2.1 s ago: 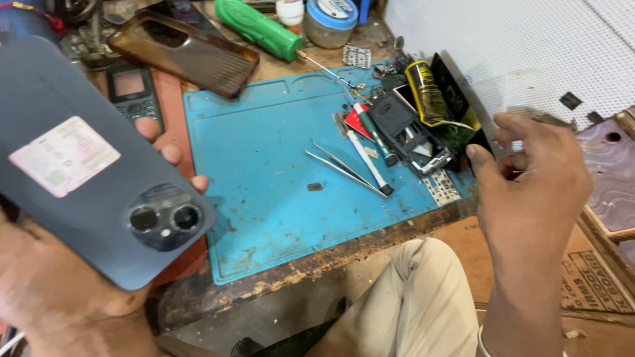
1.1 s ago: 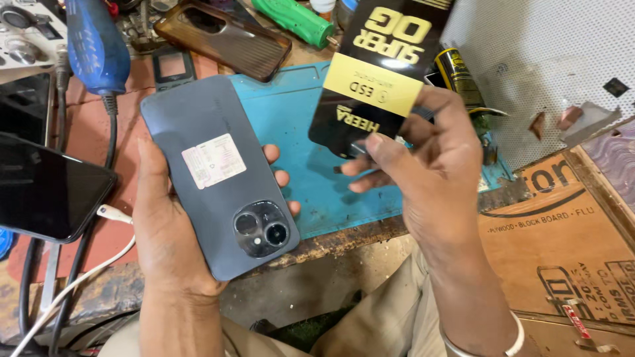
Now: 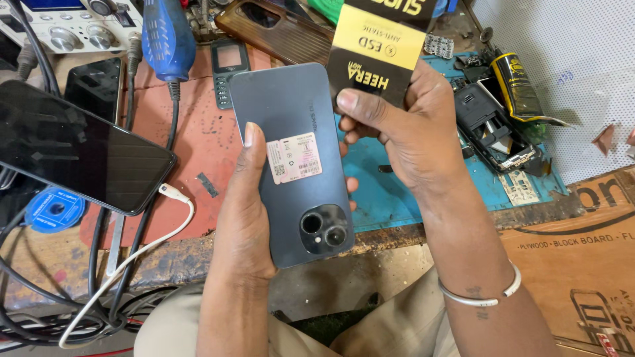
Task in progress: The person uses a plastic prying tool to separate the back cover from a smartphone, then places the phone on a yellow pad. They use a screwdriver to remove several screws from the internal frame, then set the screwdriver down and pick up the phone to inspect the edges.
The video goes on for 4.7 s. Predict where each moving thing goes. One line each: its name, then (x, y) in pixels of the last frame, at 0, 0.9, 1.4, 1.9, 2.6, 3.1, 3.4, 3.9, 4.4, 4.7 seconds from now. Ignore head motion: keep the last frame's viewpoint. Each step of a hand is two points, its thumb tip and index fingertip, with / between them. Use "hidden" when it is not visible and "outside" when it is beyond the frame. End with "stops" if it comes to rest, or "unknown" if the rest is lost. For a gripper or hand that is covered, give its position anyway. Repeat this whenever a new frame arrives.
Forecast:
gray-blue smartphone: (294, 165) (292, 109) (268, 105) (276, 101) (220, 106) (253, 86) (305, 105) (283, 95) (289, 107) (241, 111)
gray phone back cover: (294, 165) (287, 104) (261, 105) (276, 106) (210, 108) (246, 88) (305, 110) (273, 109) (278, 125) (216, 126)
black and yellow plastic prying card: (382, 25) (482, 83) (427, 56) (408, 45) (371, 64) (406, 106) (439, 146) (385, 178) (436, 150) (444, 161)
left hand: (243, 127)/(318, 126) (331, 87)/(249, 22) (301, 101)/(228, 39) (290, 34)/(250, 19) (243, 54)/(180, 53) (283, 68)/(239, 69) (327, 106)/(299, 84) (310, 103)/(275, 94) (295, 145)/(246, 117) (299, 115)/(161, 35)
right hand: (346, 99)/(354, 77) (356, 137)/(376, 106) (319, 139)/(334, 86) (300, 117)/(321, 80) (278, 148)/(295, 109) (311, 171)/(322, 142) (339, 190)/(356, 153) (328, 215)/(340, 177) (357, 191)/(367, 163) (361, 189)/(374, 160)

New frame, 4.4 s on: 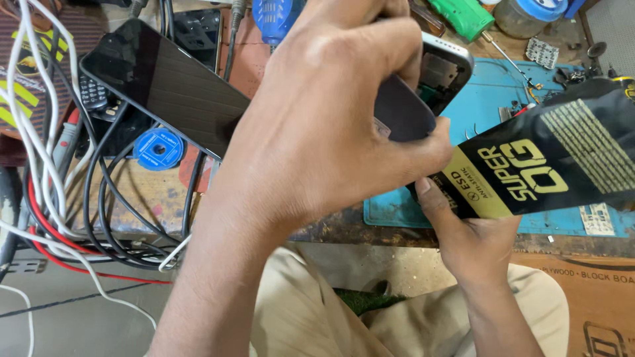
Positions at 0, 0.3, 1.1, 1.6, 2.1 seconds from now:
gray-blue smartphone: (417, 99) (385, 97) (390, 82) (394, 89) (400, 85)
gray phone back cover: (399, 114) (355, 107) (368, 99) (371, 112) (371, 121)
black and yellow plastic prying card: (526, 164) (534, 178) (543, 211) (528, 212) (513, 207)
left hand: (408, 136)/(372, 101) (438, 111)/(338, 12) (419, 145)/(340, 98) (412, 152)/(344, 109) (418, 154)/(342, 115)
right hand: (424, 186)/(441, 160) (431, 185)/(452, 159) (415, 179)/(447, 159) (404, 191)/(447, 163) (391, 199)/(416, 166)

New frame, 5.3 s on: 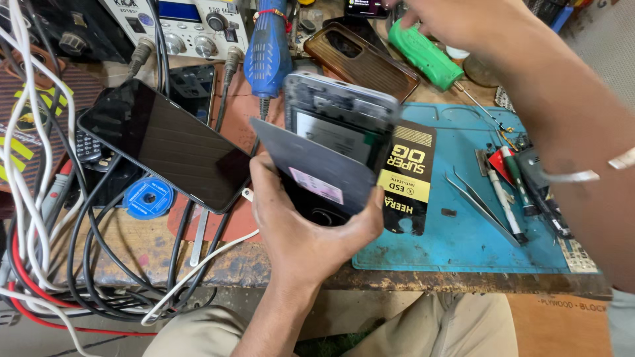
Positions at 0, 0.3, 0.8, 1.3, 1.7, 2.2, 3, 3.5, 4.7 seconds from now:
gray-blue smartphone: (335, 144) (390, 195) (351, 134) (358, 177) (356, 187) (356, 191) (341, 197) (346, 197) (347, 187)
gray phone back cover: (316, 177) (400, 242) (372, 170) (358, 212) (342, 219) (341, 223) (323, 226) (330, 239) (336, 223)
left hand: (376, 195)/(306, 156) (385, 248)/(364, 196) (356, 187)/(247, 85) (328, 172)/(287, 105) (310, 160)/(287, 110) (301, 153)/(283, 114) (290, 154)/(286, 105) (301, 160)/(310, 126) (306, 156)/(306, 118)

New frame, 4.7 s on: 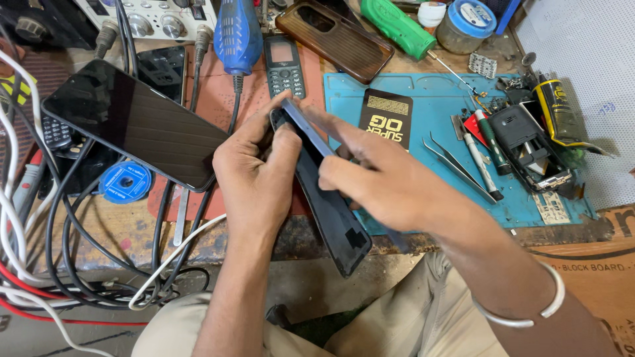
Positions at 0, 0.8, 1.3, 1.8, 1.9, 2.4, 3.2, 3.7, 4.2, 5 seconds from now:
gray-blue smartphone: (327, 159) (318, 161) (335, 160) (349, 154) (352, 154) (371, 154) (386, 145) (421, 127) (521, 88) (389, 180)
gray phone back cover: (319, 196) (315, 203) (323, 194) (323, 190) (323, 190) (322, 188) (322, 185) (330, 182) (318, 178) (316, 185)
left hand: (285, 130)/(283, 93) (301, 133)/(296, 96) (306, 136)/(305, 96) (306, 141)/(307, 100) (306, 141)/(306, 98) (307, 140)/(305, 90) (308, 141)/(305, 90) (313, 144)/(315, 93) (305, 142)/(302, 93) (301, 125)/(305, 110)
right hand: (327, 171)/(305, 113) (317, 187)/(310, 110) (336, 174)/(314, 104) (341, 157)/(312, 98) (345, 152)/(315, 100) (354, 144)/(323, 94) (368, 138)/(327, 98) (414, 117)/(370, 110) (551, 53)/(459, 70) (397, 183)/(359, 142)

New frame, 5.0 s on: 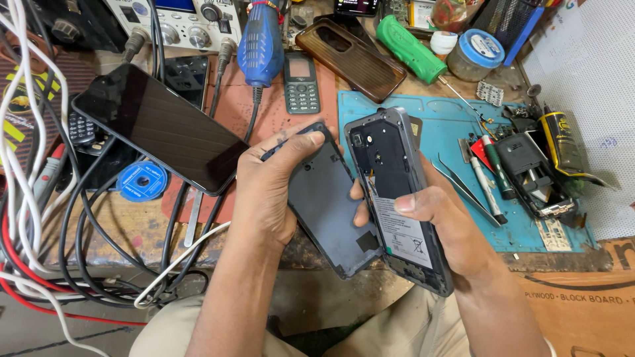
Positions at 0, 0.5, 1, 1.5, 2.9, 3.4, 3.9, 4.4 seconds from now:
gray-blue smartphone: (397, 198) (393, 197) (390, 194) (392, 194) (446, 110) (490, 119) (479, 127) (342, 137)
gray phone back cover: (327, 198) (326, 199) (322, 197) (325, 197) (367, 73) stops
left hand: (315, 140)/(320, 126) (310, 135)/(315, 121) (307, 136)/(315, 120) (306, 133)/(312, 118) (147, 115)/(182, 87) (334, 160)/(334, 136) (351, 245)/(375, 212) (303, 128)/(345, 121)
right hand: (405, 202)/(369, 159) (402, 203)/(368, 147) (394, 200)/(363, 147) (397, 199)/(364, 144) (473, 59)/(413, 55) (527, 74)/(453, 66) (517, 85)/(450, 77) (374, 102)/(363, 94)

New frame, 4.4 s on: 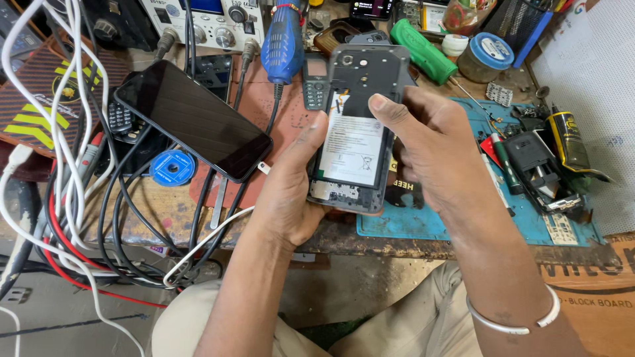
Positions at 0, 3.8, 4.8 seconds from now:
gray-blue smartphone: (357, 129) (325, 143) (333, 122)
flat yellow pad: hidden (550, 278) (414, 204)
left hand: (322, 119)/(360, 114) (283, 158)/(319, 131) (331, 174)/(304, 108)
right hand: (388, 95)/(377, 90) (582, 344)/(632, 344) (421, 226)/(455, 146)

